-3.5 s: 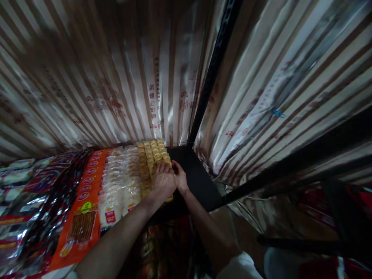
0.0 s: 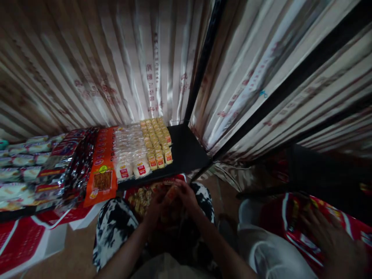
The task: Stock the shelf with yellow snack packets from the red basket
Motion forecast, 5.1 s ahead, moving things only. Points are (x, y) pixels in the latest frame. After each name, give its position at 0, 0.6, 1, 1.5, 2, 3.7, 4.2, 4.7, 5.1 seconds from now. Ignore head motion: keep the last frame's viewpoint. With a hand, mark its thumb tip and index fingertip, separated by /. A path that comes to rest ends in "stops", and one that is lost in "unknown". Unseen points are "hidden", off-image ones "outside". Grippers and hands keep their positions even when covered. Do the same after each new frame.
yellow snack packet: (171, 194) (184, 172) (178, 143) (170, 139) hidden (170, 142) stops
right hand: (175, 187)/(175, 181) (185, 174)/(186, 167) (179, 146)/(180, 142) (172, 145)/(170, 138) (171, 146)/(170, 139) unknown

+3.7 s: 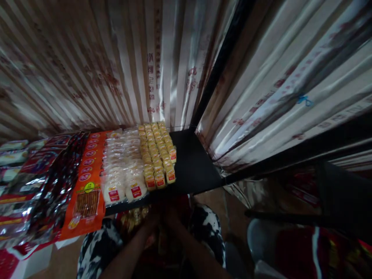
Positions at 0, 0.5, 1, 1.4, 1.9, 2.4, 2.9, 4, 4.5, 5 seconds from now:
yellow snack packet: hidden hidden hidden (182, 211) (186, 170) (176, 160) stops

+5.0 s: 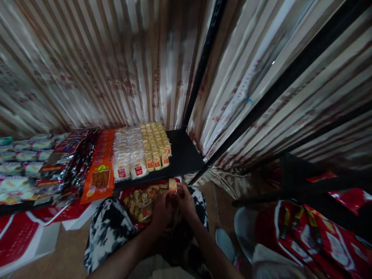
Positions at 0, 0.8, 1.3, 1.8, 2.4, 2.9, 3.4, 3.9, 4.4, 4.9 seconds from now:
yellow snack packet: (173, 186) (173, 153) stops
left hand: (168, 202)/(171, 192) (179, 168)/(178, 160) (175, 167)/(174, 161) (176, 166)/(174, 159) (172, 177)/(175, 168) (165, 181)/(168, 171) (156, 183)/(157, 172) (156, 182)/(156, 171) (159, 178)/(160, 168) (160, 176)/(160, 165)
right hand: (176, 192)/(175, 185) (176, 157)/(173, 152) (174, 156)/(171, 152) (173, 156)/(172, 151) (177, 154)/(175, 151) (179, 157)/(177, 153) (162, 177)/(158, 171) (161, 172)/(157, 166) (171, 168)/(169, 161) (170, 163)/(170, 155)

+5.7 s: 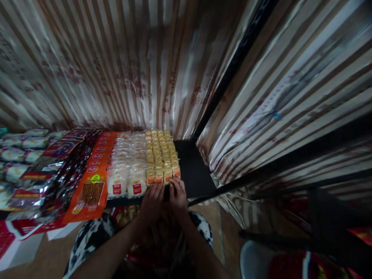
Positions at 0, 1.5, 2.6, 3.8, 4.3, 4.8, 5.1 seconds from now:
yellow snack packet: (176, 172) (174, 182) (197, 175) stops
left hand: (161, 200)/(164, 188) (167, 195)/(170, 184) (167, 193)/(169, 183) (169, 192)/(170, 182) (170, 193)/(170, 183) (170, 193)/(169, 188) (169, 193)/(169, 184)
right hand: (173, 185)/(168, 180) (180, 175)/(184, 169) (179, 157)/(174, 152) (180, 140)/(172, 138) (179, 134)/(170, 133) (178, 135)/(170, 134) (187, 142)/(179, 141)

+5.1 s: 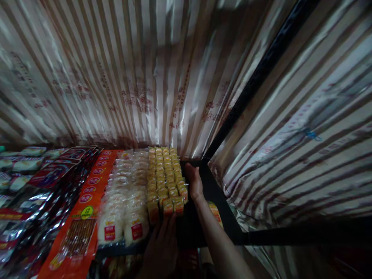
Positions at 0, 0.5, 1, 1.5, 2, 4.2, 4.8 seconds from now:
left hand: (177, 239)/(177, 224) (170, 245)/(174, 229) (161, 246)/(155, 228) (162, 239)/(157, 219) (165, 233)/(158, 213) unknown
right hand: (198, 167)/(188, 164) (184, 220)/(182, 207) (158, 212)/(151, 200) (152, 181)/(146, 178) (150, 173)/(147, 171) (148, 151)/(150, 159) (149, 145)/(150, 153)

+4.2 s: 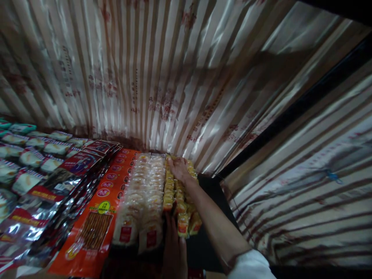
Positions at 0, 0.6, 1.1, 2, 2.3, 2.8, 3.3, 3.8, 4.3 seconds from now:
yellow snack packet: (183, 225) (183, 225) (183, 225) (180, 221) (179, 221) (178, 218) (177, 214) (173, 214) (173, 215)
right hand: (168, 159)/(167, 167) (169, 154)/(167, 161) (172, 178)/(170, 174) (185, 216)/(182, 208) (187, 248)/(179, 236) (184, 244)/(180, 229) (181, 241)/(175, 226) (181, 235)/(175, 223) (180, 231)/(181, 214)

